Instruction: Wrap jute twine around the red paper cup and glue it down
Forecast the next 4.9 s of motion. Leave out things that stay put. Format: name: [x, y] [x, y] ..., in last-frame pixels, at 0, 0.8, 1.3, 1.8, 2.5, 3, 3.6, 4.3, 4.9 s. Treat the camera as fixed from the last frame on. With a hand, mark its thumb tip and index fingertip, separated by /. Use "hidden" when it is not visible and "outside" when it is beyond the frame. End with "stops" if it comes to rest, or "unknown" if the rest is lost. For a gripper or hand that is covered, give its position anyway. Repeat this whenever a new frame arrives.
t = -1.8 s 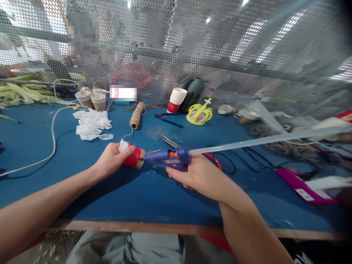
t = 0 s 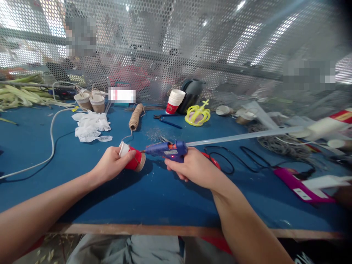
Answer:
blue hot glue gun: [168, 150] [172, 153] [171, 157] [170, 157] [172, 141] [176, 124] [170, 126] [178, 132] [178, 132]
jute twine strand: [127, 137] [127, 137] [127, 137] [127, 137] [127, 137] [127, 137] [127, 137] [145, 144] [154, 145]
right hand: [166, 161]/[171, 168] [168, 163]/[175, 174] [168, 168]/[174, 178] [167, 169]/[173, 177] [166, 153]/[170, 160] [172, 129]/[173, 131] [160, 128]/[163, 137] [144, 141]/[144, 142] [155, 136]/[157, 139]

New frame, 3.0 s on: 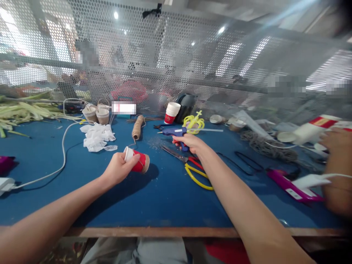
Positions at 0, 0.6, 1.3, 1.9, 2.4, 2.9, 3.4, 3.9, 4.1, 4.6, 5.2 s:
red paper cup with twine-wrapped base: [137, 161] [139, 163] [143, 168] [142, 169] [144, 170] [142, 168] stops
blue hot glue gun: [175, 133] [169, 135] [177, 140] stops
jute twine strand: [133, 144] [133, 144] [150, 151] [157, 152] stops
left hand: [140, 156]/[135, 166] [141, 161]/[132, 172] [147, 164]/[137, 175] [146, 161]/[141, 171] [148, 165]/[144, 173] [145, 161]/[140, 171] [148, 167]/[144, 176] [148, 168]/[140, 177] [146, 168]/[140, 179] [144, 169]/[136, 184] [145, 162]/[141, 173]
right hand: [172, 138]/[172, 140] [160, 137]/[163, 146] [149, 148]/[149, 150] [158, 144]/[159, 147] [154, 146]/[156, 149] [157, 144]/[159, 148] [153, 147]/[155, 151] [151, 149]/[153, 152] [152, 150]/[153, 153] [149, 153]/[151, 157] [153, 146]/[154, 150]

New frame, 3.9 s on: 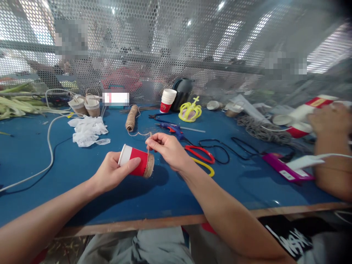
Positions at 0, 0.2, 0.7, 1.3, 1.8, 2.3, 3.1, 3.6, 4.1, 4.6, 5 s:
red paper cup with twine-wrapped base: [137, 161] [137, 161] [137, 161] [136, 161] [138, 163] [134, 157] [128, 149] [126, 147] [132, 154] [131, 156] [133, 160]
jute twine strand: [149, 144] [149, 144] [146, 142] [149, 143] [146, 144] [145, 143] [126, 134] [126, 134] [142, 145] [141, 148] [143, 149]
left hand: [142, 161]/[134, 171] [140, 161]/[135, 173] [138, 162]/[130, 178] [139, 154]/[136, 166] [141, 161]/[137, 171] [136, 151]/[136, 160] [131, 141]/[134, 146] [127, 138]/[131, 142] [137, 149]/[137, 150] [134, 148]/[135, 150] [137, 151]/[137, 155]
right hand: [146, 141]/[148, 144] [146, 141]/[148, 144] [143, 144]/[145, 148] [147, 137]/[149, 141] [143, 144]/[145, 148] [144, 143]/[146, 145] [139, 152]/[139, 151] [140, 158]/[143, 160] [145, 142]/[139, 143] [147, 147]/[141, 149] [147, 145]/[143, 146]

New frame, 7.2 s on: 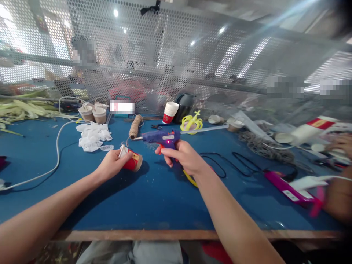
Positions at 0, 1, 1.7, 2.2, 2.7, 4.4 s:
blue hot glue gun: [164, 138] [161, 158] [162, 159] [162, 161] [162, 158] [162, 158]
right hand: [161, 150]/[159, 152] [159, 167]/[158, 166] [159, 166]/[158, 165] [159, 167]/[159, 168] [159, 165]/[157, 162] [159, 166]/[156, 162]

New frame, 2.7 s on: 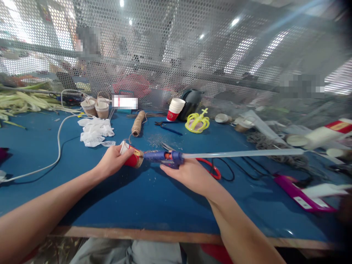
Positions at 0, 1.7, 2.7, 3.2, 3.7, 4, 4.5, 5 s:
blue hot glue gun: [166, 157] [166, 156] [167, 155] [171, 153] [175, 151] stops
right hand: [162, 164]/[160, 161] [162, 164]/[159, 161] [163, 163]/[163, 164] [166, 162]/[173, 168] [168, 160]/[177, 167] [167, 161]/[179, 167] [168, 162]/[181, 170] [168, 162]/[181, 171]

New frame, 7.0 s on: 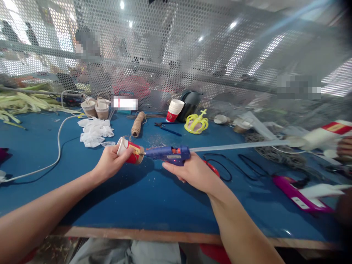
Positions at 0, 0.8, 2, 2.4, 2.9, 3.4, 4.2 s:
red paper cup with twine-wrapped base: [131, 152] [133, 153] [139, 163] [139, 162] [142, 165] [141, 167] [139, 164]
blue hot glue gun: [171, 154] [173, 147] [177, 143] stops
jute twine strand: [130, 138] [130, 138] [133, 140] [156, 149] [159, 151] [156, 153] [151, 152]
left hand: [133, 150]/[130, 159] [134, 153]/[128, 162] [140, 164]/[134, 172] [143, 156]/[139, 165] [146, 155]/[142, 165] [144, 160]/[141, 168] [139, 160]/[140, 167]
right hand: [164, 164]/[173, 168] [164, 158]/[174, 163] [134, 137]/[131, 152] [154, 132]/[152, 137] [162, 135]/[161, 140] [155, 140]/[155, 144] [147, 146]/[149, 151]

